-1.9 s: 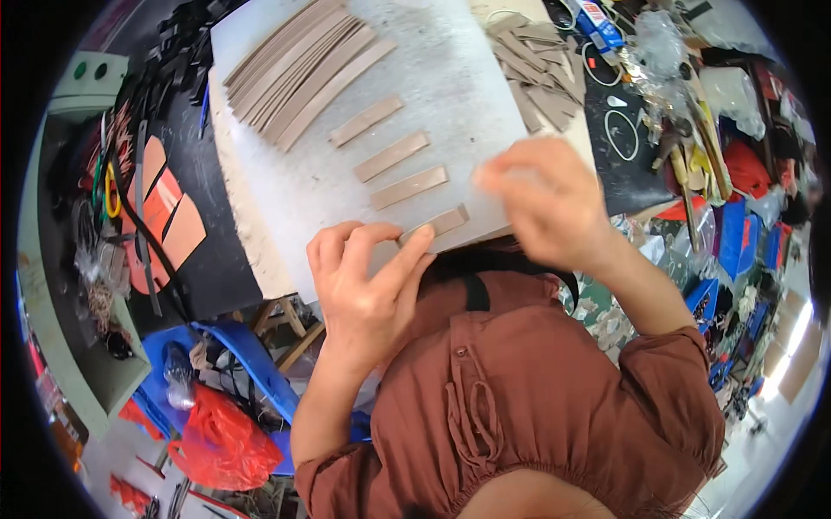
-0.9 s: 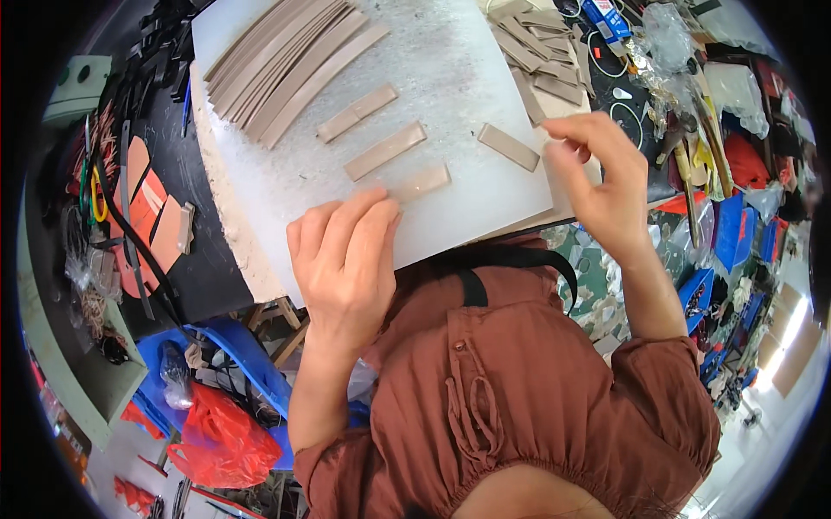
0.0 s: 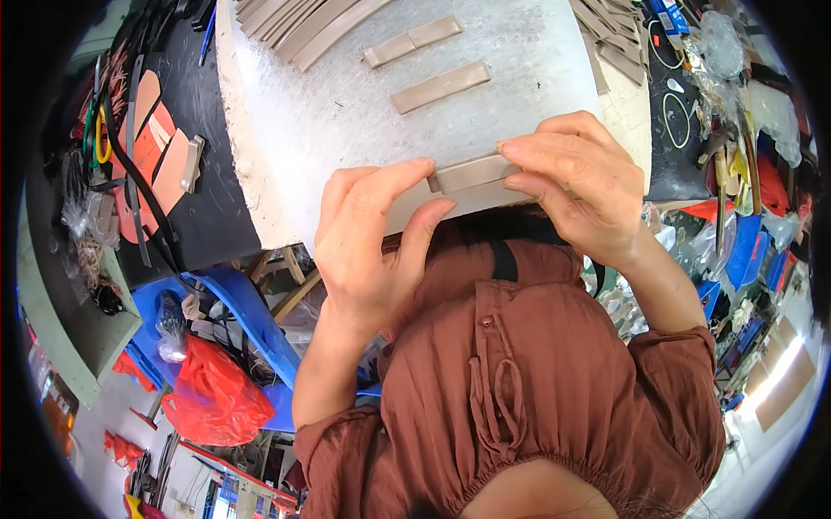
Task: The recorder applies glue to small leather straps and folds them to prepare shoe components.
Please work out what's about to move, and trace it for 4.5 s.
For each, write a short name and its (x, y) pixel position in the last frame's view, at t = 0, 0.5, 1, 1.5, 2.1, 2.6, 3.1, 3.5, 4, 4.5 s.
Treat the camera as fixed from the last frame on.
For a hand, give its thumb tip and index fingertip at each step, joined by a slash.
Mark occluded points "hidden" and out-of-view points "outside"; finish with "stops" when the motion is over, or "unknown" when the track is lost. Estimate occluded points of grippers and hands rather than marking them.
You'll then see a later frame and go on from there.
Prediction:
folded beige leather strap: (473, 175) (472, 171) (469, 171) (461, 172) (485, 168) (207, 152) (207, 159) stops
folded beige leather strap: (441, 87) (441, 87) (441, 87) (441, 87) (441, 87) (441, 87) (449, 105) (473, 159) stops
short beige leather piece: (473, 170) (473, 169) (470, 169) (463, 168) (480, 169) (206, 152) stops
short beige leather piece: hidden hidden hidden hidden hidden hidden (570, 95) (541, 119) (472, 159) (473, 160)
left hand: (438, 200)/(423, 167) (435, 193)/(425, 166) (428, 193)/(423, 167) (409, 209)/(466, 166) (447, 204)/(469, 172) (204, 169)/(189, 162) (406, 141)/(398, 107) (431, 186)/(420, 149) (436, 187)/(423, 142) (434, 183)/(426, 141)
right hand: (511, 179)/(506, 150) (506, 177)/(497, 124) (511, 176)/(493, 142) (521, 205)/(503, 166) (612, 109)/(591, 82) (615, 80)/(607, 53) (596, 122)/(597, 90) (571, 135)/(575, 106) (508, 169)/(499, 136) (509, 168)/(501, 126)

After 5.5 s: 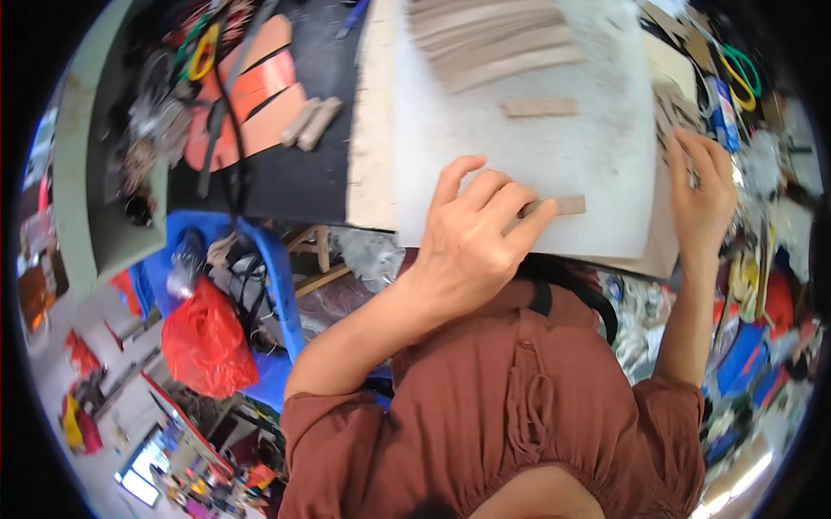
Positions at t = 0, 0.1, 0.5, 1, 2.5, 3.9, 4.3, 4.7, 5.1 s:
folded beige leather strap: (556, 206) (505, 145) (305, 90) stops
folded beige leather strap: (540, 106) (540, 106) (540, 106) (539, 153) (534, 207) (480, 182) (329, 73) stops
short beige leather piece: (556, 206) (505, 145) hidden hidden hidden hidden hidden hidden hidden
short beige leather piece: hidden hidden (646, 150) (610, 194) (535, 205) (480, 182) (330, 71) hidden hidden
beige leather strip: hidden hidden hidden hidden hidden (505, 72) (532, 145) (536, 141) (545, 165)
beige leather strip: hidden hidden hidden hidden hidden hidden (529, 125) (535, 129) (546, 140)
beige leather strip: hidden hidden hidden hidden hidden hidden (525, 102) (542, 94) (559, 90)
left hand: (516, 223)/(540, 208) (462, 172)/(484, 157) (427, 111)/(421, 90) (493, 165)/(503, 138) (496, 216)/(503, 188) (487, 195)/(506, 177) (342, 87)/(338, 67) (494, 139)/(508, 111) (471, 188)/(487, 159)
right hand: (674, 148)/(679, 130) (669, 145)/(677, 131) (660, 175)/(667, 160) (627, 217)/(634, 200) (560, 217)/(563, 189) (546, 87)/(523, 49) (556, 174)/(543, 126) (572, 150)/(553, 123) (595, 101)/(578, 82)

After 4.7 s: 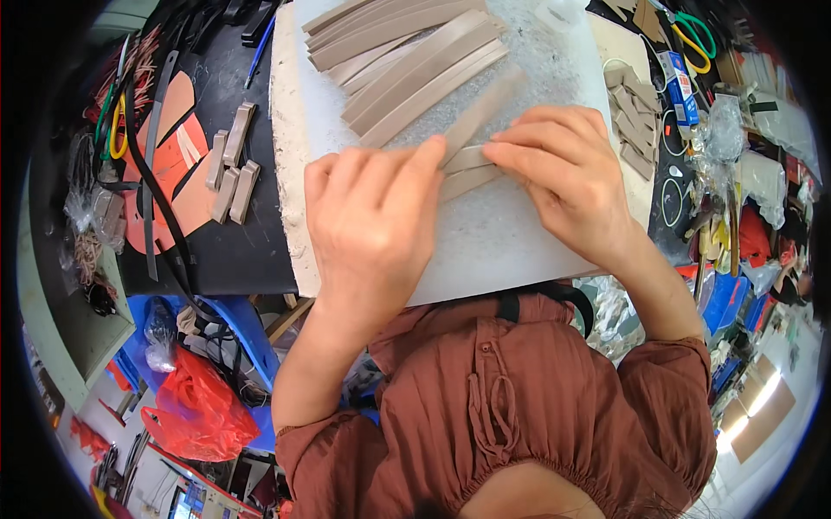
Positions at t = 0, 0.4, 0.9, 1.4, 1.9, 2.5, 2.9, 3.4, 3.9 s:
beige leather strip: (478, 178) (492, 205) (508, 239) (508, 239) (508, 239) (508, 239) (508, 239) (512, 237) (515, 232)
beige leather strip: (474, 157) (490, 170) (482, 178) (499, 187) (493, 194) stops
beige leather strip: (478, 117) (497, 107) (504, 102) (509, 105) (472, 166) stops
beige leather strip: (434, 92) (434, 92) (442, 84) (457, 89) (412, 142) (453, 127) stops
small white glue bottle: (561, 14) (561, 14) (561, 14) (561, 14) (561, 14) (646, 153) (606, 244) (544, 248) (578, 229)
left hand: (429, 179)/(439, 146) (413, 250)/(424, 225) (396, 130)/(404, 109) (496, 206)/(473, 120) (478, 320)/(425, 209) (499, 312)/(441, 166) (487, 370)/(449, 263) (500, 323)/(457, 276) (498, 321)/(456, 273)
right hand: (519, 169)/(494, 147) (540, 110)/(519, 95) (527, 180)/(502, 166) (531, 214)/(510, 194) (550, 27)/outside (622, 167)/(625, 124) (594, 251)/(606, 226) (564, 284)/(549, 240) (593, 276)/(583, 227)

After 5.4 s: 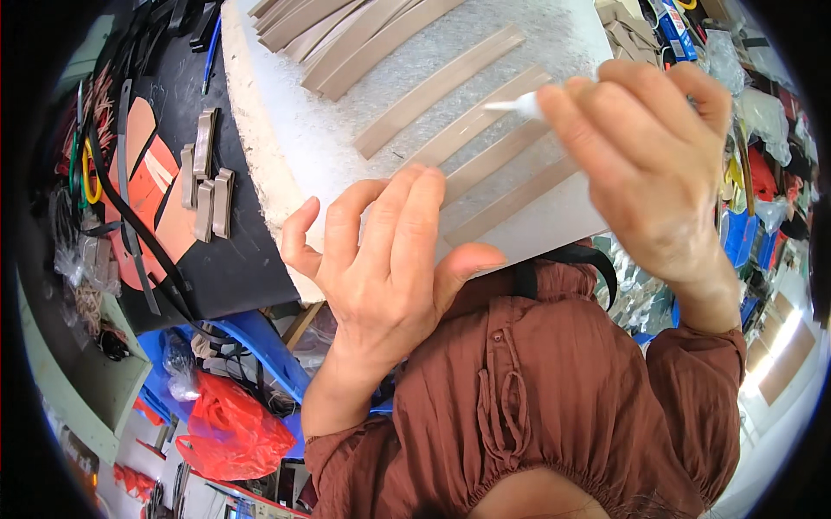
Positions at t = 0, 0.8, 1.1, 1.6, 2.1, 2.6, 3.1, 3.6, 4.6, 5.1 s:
beige leather strip: (513, 201) (513, 201) (513, 201) (525, 191) (532, 199) (529, 209) (523, 209) (523, 209) stops
beige leather strip: (496, 156) (496, 156) (496, 156) (496, 156) (496, 156) (496, 156) (496, 156) (496, 156) (521, 171) (519, 167)
small white glue bottle: (538, 105) (524, 61) outside hidden hidden hidden hidden hidden hidden hidden
left hand: (500, 249)/(424, 170) (484, 220)/(398, 140) (470, 218)/(395, 153) (456, 247)/(451, 231) (463, 245)/(460, 240) (490, 237)/(515, 213) (481, 248)/(513, 213) (483, 252)/(506, 213) (431, 209)/(432, 203) (472, 200)/(492, 169)
right hand: (591, 142)/(554, 94) (576, 91)/(540, 49) (598, 5)/outside (614, 39)/(618, 22) (594, 190)/(587, 168) (567, 215)/(552, 193) (561, 228)/(538, 195) (562, 235)/(541, 197) (578, 159)/(565, 139) (562, 183)/(546, 150)

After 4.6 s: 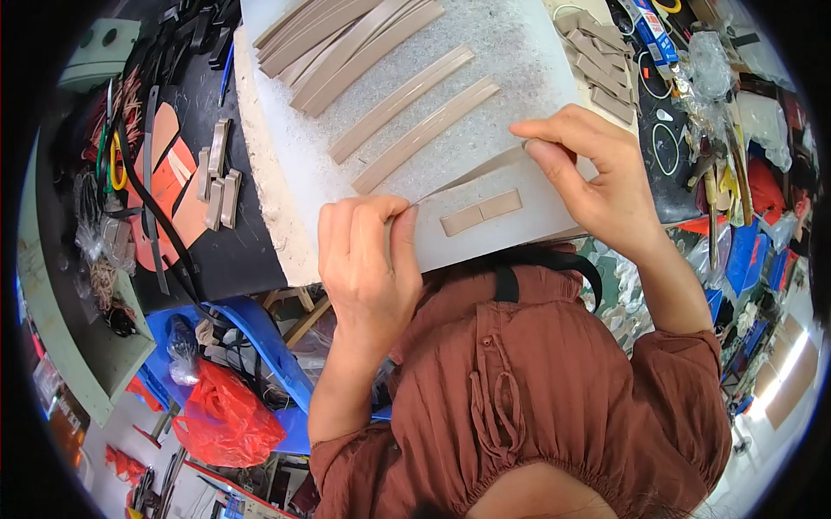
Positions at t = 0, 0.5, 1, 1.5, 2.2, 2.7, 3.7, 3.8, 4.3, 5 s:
beige leather strip: (423, 132) (423, 132) (423, 132) (423, 132) (427, 127) (441, 144) (449, 142) (450, 143) (452, 146) (443, 142)
left hand: (397, 208)/(395, 202) (435, 201)/(446, 171) (431, 220)/(453, 176) (430, 228)/(446, 179) (390, 200)/(396, 168) (393, 183)/(385, 176) (414, 176)/(438, 143) (412, 179)/(439, 143) (409, 199)/(432, 156) (368, 143)/(358, 127)
right hand: (535, 162)/(518, 143) (522, 186)/(496, 153) (519, 202)/(486, 159) (514, 207)/(487, 165) (512, 132)/(479, 109) (516, 131)/(504, 115) (508, 170)/(458, 127) (505, 174)/(460, 126) (506, 173)/(455, 143) (481, 93)/(473, 77)

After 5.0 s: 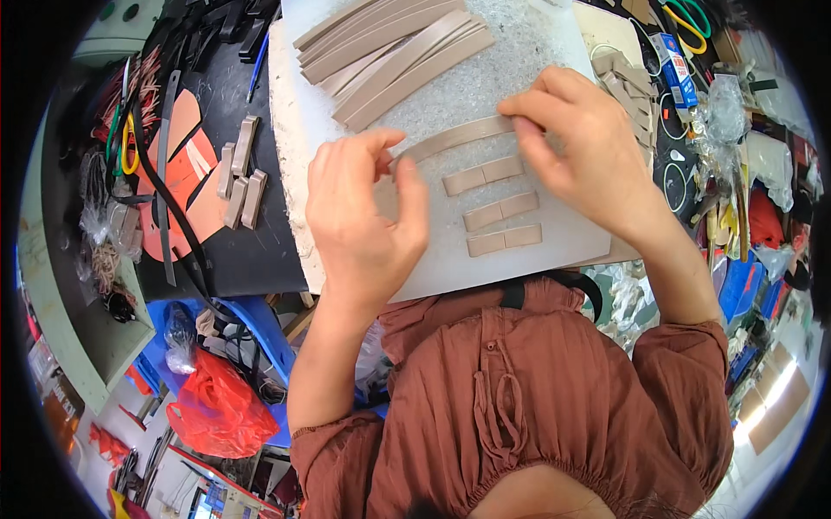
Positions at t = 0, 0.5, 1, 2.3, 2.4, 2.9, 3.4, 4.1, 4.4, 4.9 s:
small white glue bottle: hidden hidden hidden outside outside (542, 117) (513, 122) (541, 164) (549, 209) (552, 236)
left hand: (407, 163)/(401, 148) (424, 157)/(447, 132) (421, 163)/(451, 134) (376, 174)/(400, 134) (363, 189)/(382, 155) (400, 206)/(425, 174) (405, 181)/(433, 159) (427, 219)/(454, 202) (452, 250)/(468, 238) (467, 277)/(479, 264)
right hand: (519, 128)/(514, 112) (522, 156)/(487, 120) (520, 165)/(485, 126) (535, 5)/outside (525, 2)/outside (563, 130)/(552, 100) (557, 159)/(524, 108) (581, 208)/(557, 155) (582, 245)/(563, 199) (577, 268)/(563, 231)

